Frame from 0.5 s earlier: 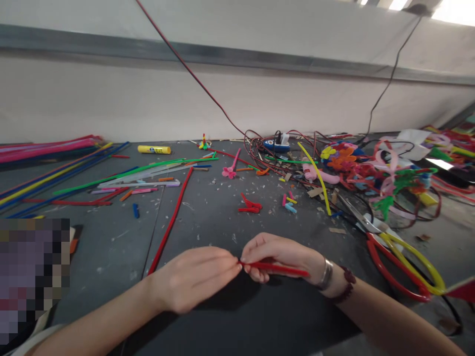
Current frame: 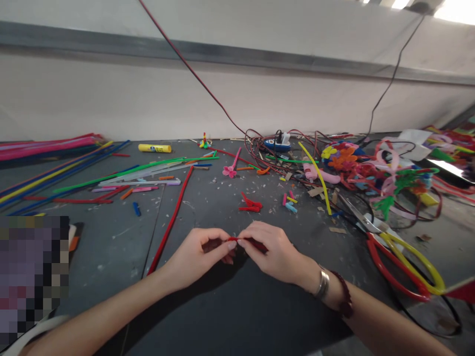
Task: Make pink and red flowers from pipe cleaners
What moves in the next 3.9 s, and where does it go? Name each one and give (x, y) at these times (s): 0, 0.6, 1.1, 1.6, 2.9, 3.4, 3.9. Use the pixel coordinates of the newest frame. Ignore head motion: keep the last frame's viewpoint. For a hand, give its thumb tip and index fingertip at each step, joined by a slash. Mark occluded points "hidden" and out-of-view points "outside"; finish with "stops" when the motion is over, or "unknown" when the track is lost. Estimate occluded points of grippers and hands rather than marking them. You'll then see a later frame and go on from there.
short red pipe cleaner: (237, 239) (263, 265) (252, 278) (255, 285) (233, 225) stops
left hand: (237, 244)/(237, 255) (232, 255)/(239, 257) (234, 244)/(236, 252) (235, 243)/(238, 249) (232, 237)/(229, 241) (230, 236)/(230, 236) (229, 234)/(230, 237)
right hand: (243, 245)/(239, 247) (239, 248)/(240, 261) (238, 249)/(237, 256) (239, 254)/(239, 256) (390, 259)/(396, 260) unknown

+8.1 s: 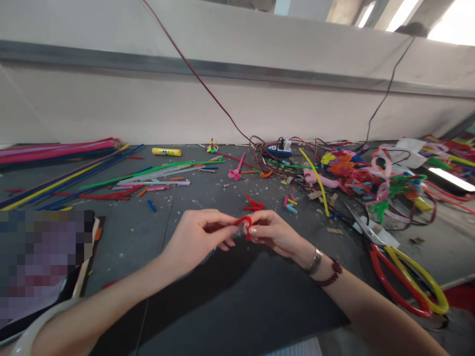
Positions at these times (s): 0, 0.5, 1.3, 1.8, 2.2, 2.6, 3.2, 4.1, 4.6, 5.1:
long red pipe cleaner: (239, 222) (225, 241) (206, 275) (221, 239) (220, 234) (220, 231) (173, 247) (205, 247) (198, 274) (225, 286)
left hand: (237, 226)/(241, 227) (242, 236)/(240, 244) (247, 261)/(239, 269) (238, 236)/(244, 237) (234, 232)/(238, 233) (234, 230)/(235, 227) (233, 229)/(237, 231) (236, 229)/(235, 237) (236, 235)/(241, 231) (236, 232)/(235, 238)
right hand: (247, 234)/(245, 232) (239, 232)/(243, 229) (242, 253)/(243, 250) (239, 225)/(241, 228) (238, 233)/(229, 222) (243, 228)/(232, 229) (243, 227)/(235, 228) (240, 227)/(235, 227) (247, 224)/(241, 224) (242, 227)/(237, 233)

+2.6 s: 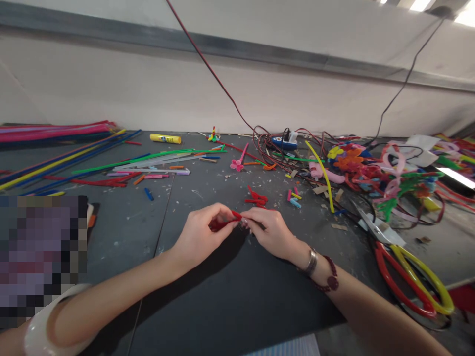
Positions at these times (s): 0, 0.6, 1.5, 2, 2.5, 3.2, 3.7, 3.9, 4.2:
long red pipe cleaner: (220, 222) (170, 238) (204, 239) (196, 268) (225, 281) (234, 281) (231, 273) (268, 278) (251, 279)
left hand: (236, 223)/(236, 219) (235, 221)/(239, 224) (238, 221)/(236, 230) (238, 227)/(244, 223) (239, 225)/(236, 231) (239, 225)/(234, 224) (236, 222)/(242, 216) (235, 221)/(241, 220) (236, 225)/(240, 225)
right hand: (245, 220)/(233, 221) (245, 219)/(236, 220) (242, 219)/(237, 219) (250, 217)/(243, 217) (244, 219)/(239, 226) (244, 221)/(241, 228) (241, 220)/(240, 229) (241, 220)/(241, 230) (240, 223)/(242, 233)

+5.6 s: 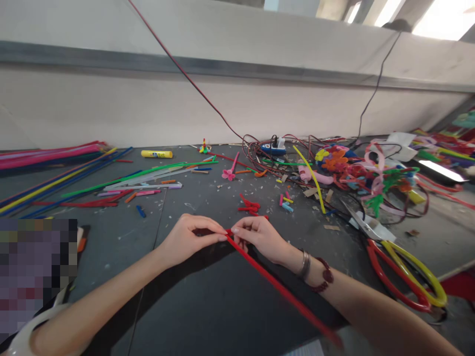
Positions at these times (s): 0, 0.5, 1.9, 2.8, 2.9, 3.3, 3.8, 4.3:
long red pipe cleaner: (280, 287) (285, 270) (282, 268) (282, 266) (282, 266) (282, 264) stops
left hand: (226, 237)/(228, 238) (226, 236)/(223, 235) (227, 236)/(227, 232) (223, 235)/(225, 235) (223, 235)/(225, 235) (226, 236)/(227, 235) (227, 235)/(231, 229) (228, 233)/(230, 239)

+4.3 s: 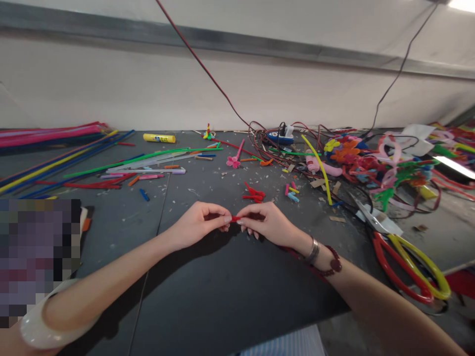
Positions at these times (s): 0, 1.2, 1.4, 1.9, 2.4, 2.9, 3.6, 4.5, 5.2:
long red pipe cleaner: (284, 249) (259, 218) (258, 216) (266, 214) (261, 218) (268, 219) (235, 268) (238, 223) (225, 217)
left hand: (233, 219)/(235, 225) (234, 225)/(237, 222) (234, 226)/(240, 219) (235, 217)/(233, 230) (235, 226)/(238, 230) (235, 212)/(234, 227) (251, 243)/(257, 247) (234, 228)/(242, 229) (230, 221)/(231, 220)
right hand: (239, 221)/(235, 223) (239, 225)/(239, 227) (239, 222)/(239, 223) (245, 225)/(241, 228) (240, 224)/(240, 228) (244, 225)/(242, 230) (249, 200)/(244, 209) (396, 256)/(405, 257) unknown

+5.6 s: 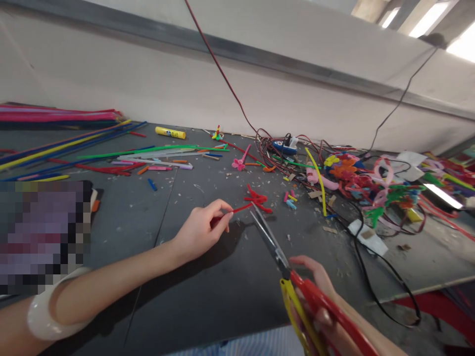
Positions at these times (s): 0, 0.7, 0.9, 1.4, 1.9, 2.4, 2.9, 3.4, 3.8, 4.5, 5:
long red pipe cleaner: (227, 214) (231, 222) (232, 222) (197, 212) (197, 204) (204, 206) (199, 205) (204, 205) (204, 205) (206, 207) (200, 204)
red and yellow scissors: hidden (279, 273) (279, 270) (319, 258) (355, 247) stops
left hand: (232, 216)/(232, 217) (236, 224)/(235, 228) (236, 224)/(235, 227) (227, 217)/(228, 220) (229, 216)/(236, 215) (235, 218)/(243, 213) (236, 218)/(240, 222) (239, 218)/(241, 225) (235, 215)/(237, 219) (240, 221)/(242, 223) (235, 212)/(237, 210)

